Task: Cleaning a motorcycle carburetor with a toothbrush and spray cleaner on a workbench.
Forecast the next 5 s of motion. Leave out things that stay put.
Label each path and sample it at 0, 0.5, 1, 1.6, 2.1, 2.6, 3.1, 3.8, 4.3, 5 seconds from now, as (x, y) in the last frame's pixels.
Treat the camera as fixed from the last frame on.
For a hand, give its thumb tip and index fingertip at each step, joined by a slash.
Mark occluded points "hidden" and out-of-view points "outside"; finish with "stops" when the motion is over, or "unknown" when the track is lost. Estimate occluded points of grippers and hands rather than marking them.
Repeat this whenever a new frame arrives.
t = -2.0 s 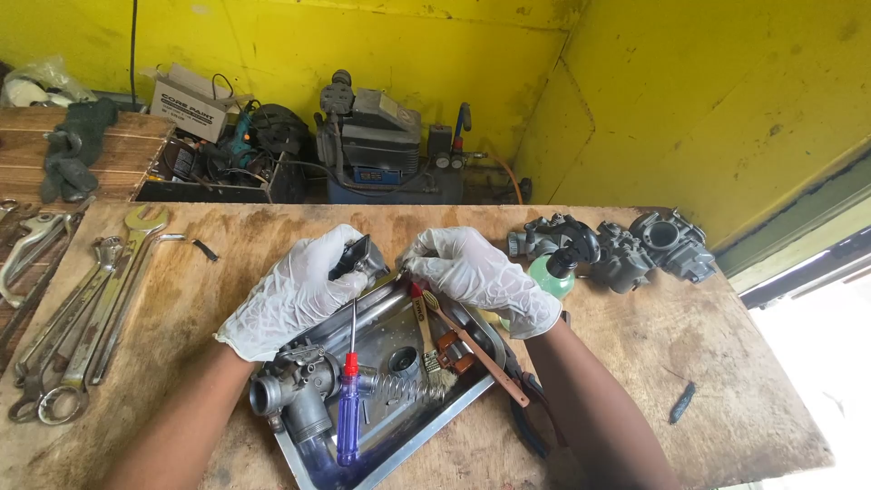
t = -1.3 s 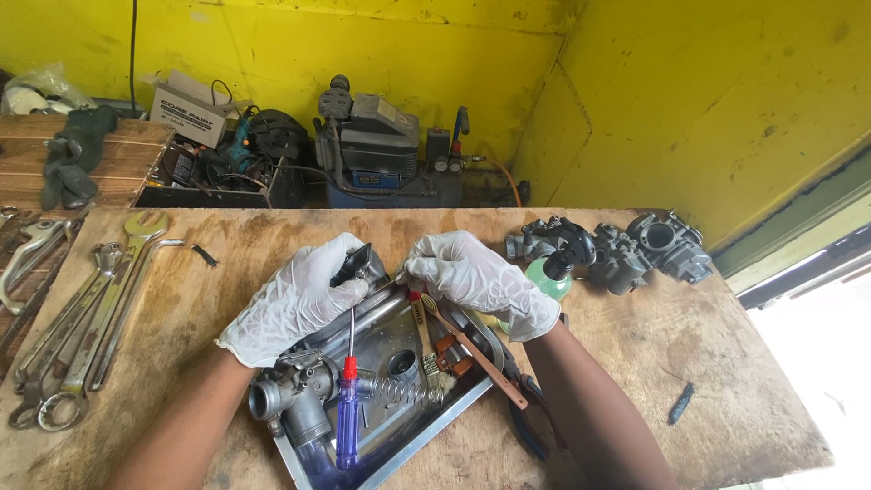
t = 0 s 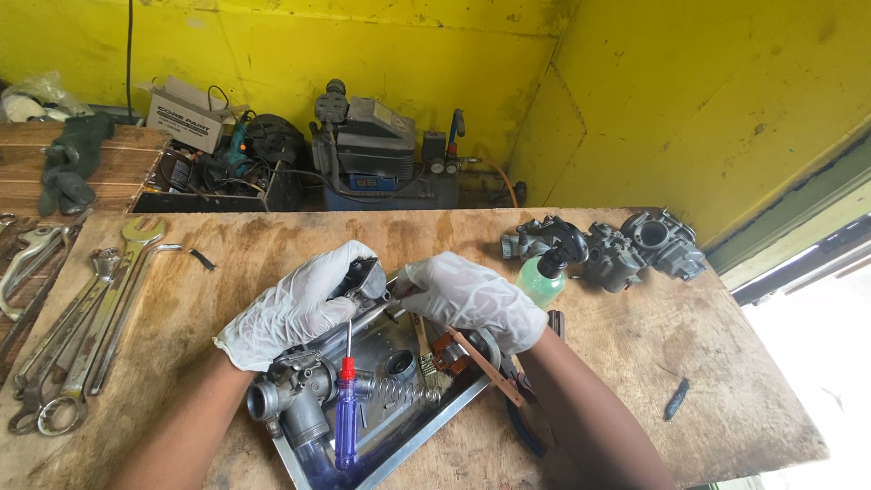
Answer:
grey metal carburetor part: (365, 282) (357, 269) (348, 257) (355, 267) (361, 270) (363, 274) (375, 295) (383, 304) stops
green spray bottle with black trigger: (542, 280) (542, 280) (502, 292) (445, 298) (445, 298) (447, 303) (471, 325) (470, 339) (467, 344) (468, 346)
left hand: (358, 303)/(386, 261) (344, 294)/(369, 278) (352, 285)/(365, 242) (366, 295)/(371, 235) (372, 296)/(372, 240) (370, 301)/(379, 250) (369, 325)/(385, 282) (371, 331)/(391, 291) (374, 333)/(397, 296) (376, 328)/(401, 297)
right hand: (399, 304)/(389, 300) (610, 247)/(641, 157) (461, 261)/(463, 225) (401, 299)/(403, 282) (401, 295)/(410, 277) (406, 301)/(412, 283) (425, 330)/(426, 306) (426, 340)/(434, 325) (422, 351)/(431, 332) (413, 350)/(425, 329)

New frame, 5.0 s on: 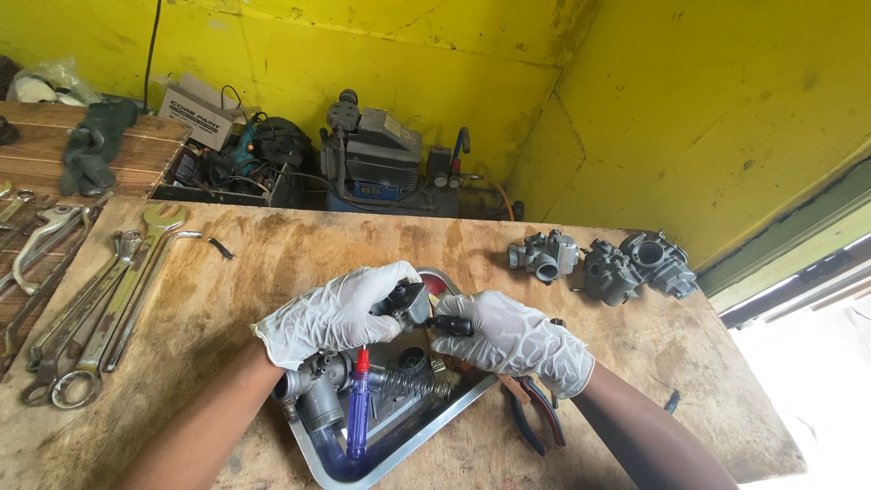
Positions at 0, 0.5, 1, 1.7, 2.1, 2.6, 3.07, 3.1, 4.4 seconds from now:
green spray bottle with black trigger: (485, 342) (487, 340) (486, 339) (487, 340) (486, 340) (489, 341) (489, 341) (489, 341) (525, 351)
left hand: (397, 320)/(421, 293) (399, 317)/(420, 287) (400, 314)/(420, 283) (403, 314)/(424, 283) (402, 315)/(421, 289) (404, 307)/(415, 290) (409, 311)/(420, 296) (411, 311)/(421, 298) (411, 344)/(417, 298)
right hand: (429, 345)/(440, 326) (425, 345)/(435, 330) (426, 353)/(439, 329) (428, 360)/(441, 334) (431, 356)/(447, 335) (430, 356)/(429, 317) (428, 351)/(437, 332) (428, 352)/(439, 334) (456, 360)/(470, 336)

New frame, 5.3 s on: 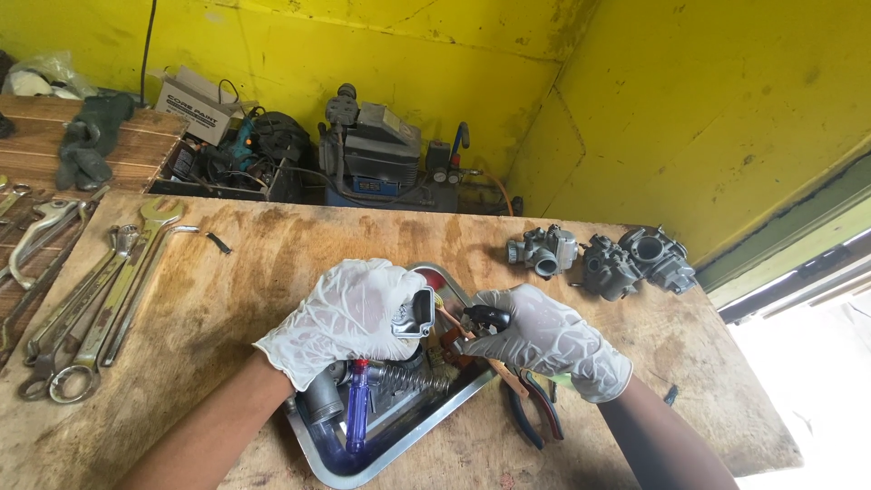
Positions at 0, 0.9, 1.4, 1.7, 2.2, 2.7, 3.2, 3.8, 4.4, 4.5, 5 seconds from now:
grey metal carburetor part: (414, 313) (414, 298) (409, 282) (410, 281) (399, 279) (389, 269) (389, 269) (394, 275) stops
green spray bottle with black trigger: (523, 347) (519, 348) (523, 349) (523, 350) (522, 352) (521, 354) (519, 355) (523, 357) (522, 360) (520, 359) (511, 365)
left hand: (416, 352)/(407, 303) (427, 333)/(415, 278) (412, 306)/(409, 276) (407, 294)/(407, 270) (392, 262)/(398, 272) (386, 224)/(406, 248) (374, 227)/(388, 245) (401, 231)/(411, 255) (376, 228)/(400, 258) (377, 227)/(400, 262) (388, 237)/(399, 260)
right hand: (453, 355)/(462, 331) (459, 355)/(461, 328) (457, 351)/(466, 329) (458, 355)/(469, 333) (454, 353)/(465, 333) (448, 351)/(458, 333) (447, 355)/(455, 333) (445, 350)/(459, 335) (446, 353)/(459, 337) (446, 353)/(456, 338) (443, 347)/(453, 346)

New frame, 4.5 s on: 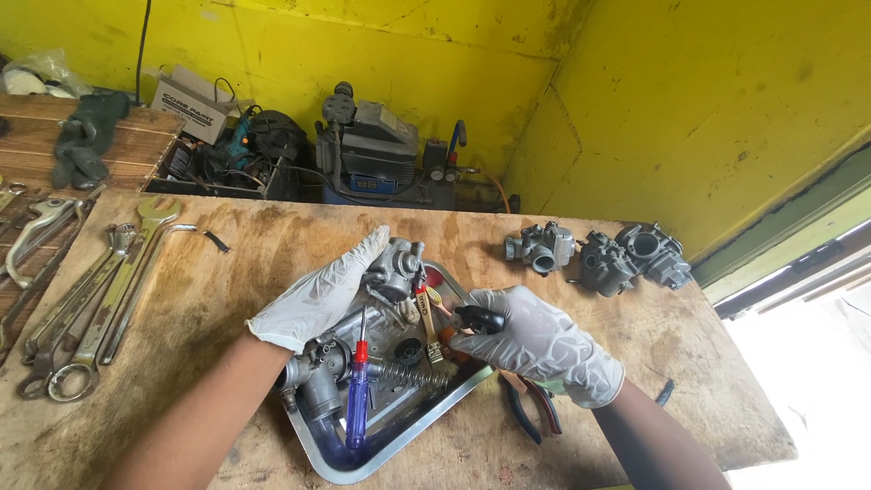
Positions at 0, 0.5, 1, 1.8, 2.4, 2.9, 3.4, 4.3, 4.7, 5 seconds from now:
grey metal carburetor part: (395, 271) (398, 272) (400, 280) (411, 293) (413, 294) (410, 294) (411, 295) (416, 302) (417, 305) (418, 296)
green spray bottle with black trigger: (520, 354) (511, 359) (513, 356) (518, 345) (512, 357) (523, 351) (536, 361) (528, 369) (530, 365) (547, 361)
left hand: (377, 223)/(399, 258) (388, 234)/(399, 257) (397, 242)/(397, 262) (423, 260)/(404, 279) (432, 269)/(417, 293) (435, 289)/(416, 294) (431, 339)/(431, 280) (425, 358)/(440, 286) (429, 360)/(439, 292) (434, 346)/(438, 288)
right hand: (446, 349)/(456, 334) (444, 342)/(453, 342) (438, 338)/(451, 338) (442, 325)/(456, 321) (438, 341)/(450, 333) (450, 332)/(471, 335) (445, 344)/(461, 333) (448, 350)/(462, 344) (445, 351)/(462, 343) (449, 331)/(458, 316)

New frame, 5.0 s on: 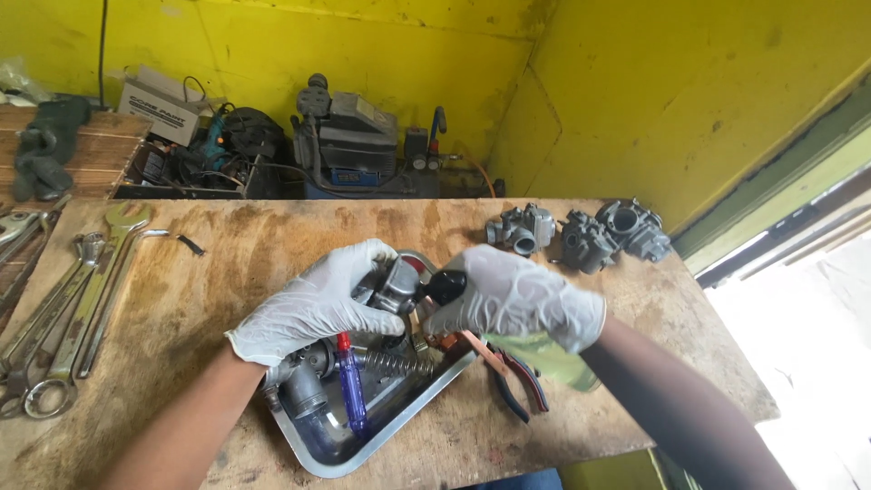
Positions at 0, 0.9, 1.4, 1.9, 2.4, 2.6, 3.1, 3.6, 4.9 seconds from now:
grey metal carburetor part: (392, 286) (376, 265) (375, 257) (391, 272) stops
green spray bottle with black trigger: (525, 340) (523, 296) (524, 299) (516, 325) (521, 329) (516, 325) (519, 329) (508, 329) (515, 334)
left hand: (411, 335)/(412, 276) (394, 299)/(392, 245) (407, 301)/(388, 239) (421, 318)/(410, 257) (422, 319)/(410, 265) (422, 317)/(411, 266) (421, 302)/(410, 259) (412, 301)/(401, 264) (421, 308)/(406, 271)
right hand: (426, 319)/(436, 303) (476, 295)/(478, 275) (460, 319)/(459, 288) (435, 309)/(443, 284) (429, 324)/(446, 301) (434, 324)/(447, 299) (443, 321)/(454, 299) (480, 314)/(485, 300) (435, 319)/(439, 297)

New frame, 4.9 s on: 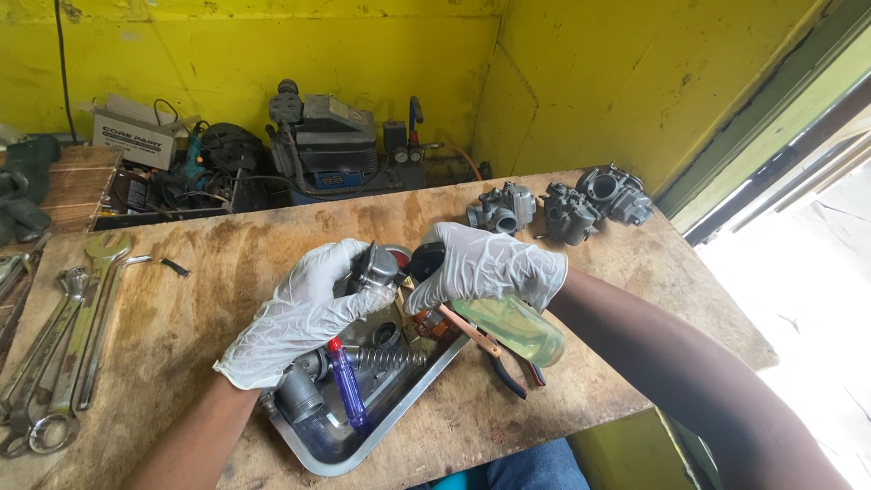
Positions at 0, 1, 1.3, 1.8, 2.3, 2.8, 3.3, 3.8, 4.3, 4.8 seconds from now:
green spray bottle with black trigger: (498, 316) (583, 263) (583, 261) (506, 234) (474, 246) stops
pink toothbrush: (455, 318) (455, 318) (455, 318) (455, 318) (455, 318) (455, 318) (455, 318) (448, 302) (456, 279) (444, 273)
left hand: (401, 300)/(385, 266) (395, 308)/(385, 268) (394, 314)/(383, 274) (393, 314)/(385, 277) (393, 308)/(387, 272) (396, 309)/(388, 274) (392, 304)/(382, 268) (393, 301)/(384, 269) (381, 262)/(377, 274) (377, 262)/(366, 284)
right hand: (418, 310)/(421, 288) (559, 210)/(582, 177) (572, 203)/(587, 178) (494, 169)/(505, 147) (441, 197)/(462, 152) (438, 223)/(454, 170) (495, 248)/(518, 227) (474, 336)/(470, 316) (497, 307)/(488, 286) (481, 276)/(475, 269)

